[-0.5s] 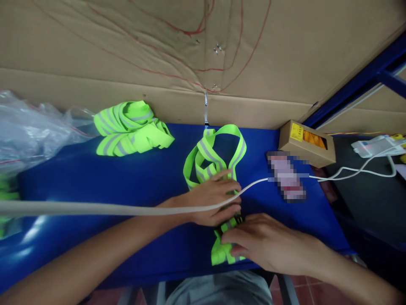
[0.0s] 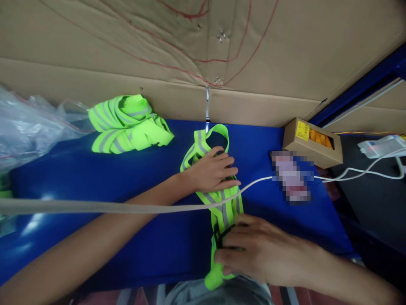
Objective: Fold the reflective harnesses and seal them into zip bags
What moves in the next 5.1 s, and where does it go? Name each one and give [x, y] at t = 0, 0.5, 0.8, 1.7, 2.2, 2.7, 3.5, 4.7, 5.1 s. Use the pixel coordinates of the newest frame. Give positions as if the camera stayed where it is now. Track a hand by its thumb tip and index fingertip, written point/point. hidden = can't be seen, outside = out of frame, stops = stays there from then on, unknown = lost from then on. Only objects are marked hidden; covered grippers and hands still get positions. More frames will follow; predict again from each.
neon green reflective harness: [219, 197] [218, 198] [217, 198] [214, 190] [217, 215] [213, 201] [209, 200] [214, 201] [222, 202]
left hand: [239, 185]/[230, 177] [236, 183]/[227, 173] [236, 187]/[227, 175] [239, 195]/[231, 185] [243, 194]/[232, 184] [236, 183]/[230, 183] [243, 184]/[233, 180] [213, 208]/[215, 175] [213, 219]/[217, 188]
right hand: [223, 270]/[224, 263] [224, 288]/[220, 237] [223, 282]/[217, 249] [216, 254]/[216, 217] [223, 280]/[220, 254] [212, 224]/[204, 210] [211, 238]/[204, 212] [215, 181]/[213, 169] [219, 176]/[219, 179]

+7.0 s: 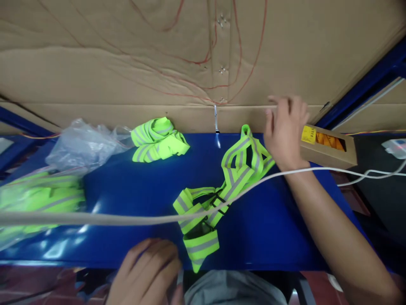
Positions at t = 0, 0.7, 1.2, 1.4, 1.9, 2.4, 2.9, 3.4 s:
neon green reflective harness: [222, 195] [213, 200] [217, 195] [222, 190] [220, 191] [221, 191] [220, 186] [220, 186]
left hand: [183, 276]/[197, 261] [176, 276]/[174, 254] [188, 267]/[185, 238] [187, 265]/[187, 237] [172, 237]/[160, 220] [145, 238]/[139, 226] [130, 218]/[119, 212] [132, 222]/[117, 203]
right hand: [267, 113]/[267, 100] [200, 186]/[198, 177] [205, 178]/[209, 180] [209, 171]/[211, 173] [207, 173]/[206, 172] [178, 238]/[171, 236] [188, 226]/[180, 205] [193, 203]/[179, 194]

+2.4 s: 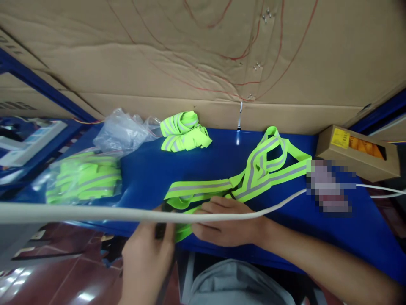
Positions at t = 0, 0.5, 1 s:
left hand: [173, 217]/[167, 207] [160, 198]/[150, 193] [161, 202]/[149, 184]
right hand: [202, 223]/[194, 220] [208, 214]/[202, 194] [216, 193]/[203, 183]

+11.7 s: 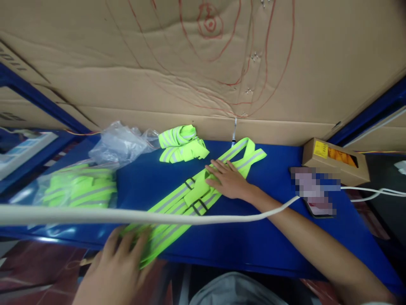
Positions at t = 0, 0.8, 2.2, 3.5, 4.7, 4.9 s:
neon green reflective harness: [200, 191] [229, 184] [232, 190] [226, 196] [219, 192] [220, 194]
left hand: [151, 251]/[151, 232] [196, 257]/[212, 239] [212, 264]/[232, 251] [228, 276]/[237, 259] [235, 239]/[231, 225] [233, 243]/[232, 221]
right hand: [205, 179]/[206, 165] [235, 169]/[231, 153] [244, 214]/[237, 213] [252, 237]/[238, 214] [247, 247]/[235, 234] [238, 287]/[230, 236]

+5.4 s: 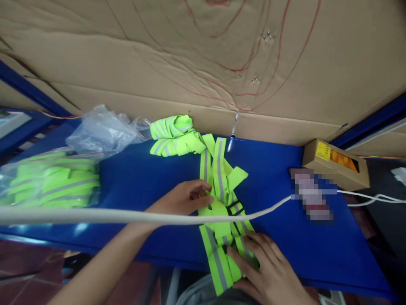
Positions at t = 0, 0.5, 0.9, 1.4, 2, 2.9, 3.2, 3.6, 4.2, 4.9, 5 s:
neon green reflective harness: [222, 208] [226, 207] [231, 210] [234, 206] [236, 209] [243, 213] [244, 213] [243, 213] [241, 212] [239, 207] [238, 204]
left hand: [213, 195]/[211, 195] [200, 185]/[210, 179] [234, 193]/[239, 178] [236, 160]/[242, 151] [233, 161]/[229, 148] [245, 171]/[239, 154] [239, 157]/[235, 149] [243, 168]/[239, 154] [227, 163]/[233, 165] [238, 163]/[237, 157] [240, 164]/[237, 156]
right hand: [233, 285]/[229, 250] [243, 286]/[236, 256] [254, 284]/[234, 269] [265, 280]/[245, 271] [271, 284]/[252, 278] [279, 304]/[258, 290] [277, 300]/[261, 292] [278, 300]/[260, 292] [278, 299]/[261, 291] [266, 280]/[260, 273] [257, 276]/[253, 266]

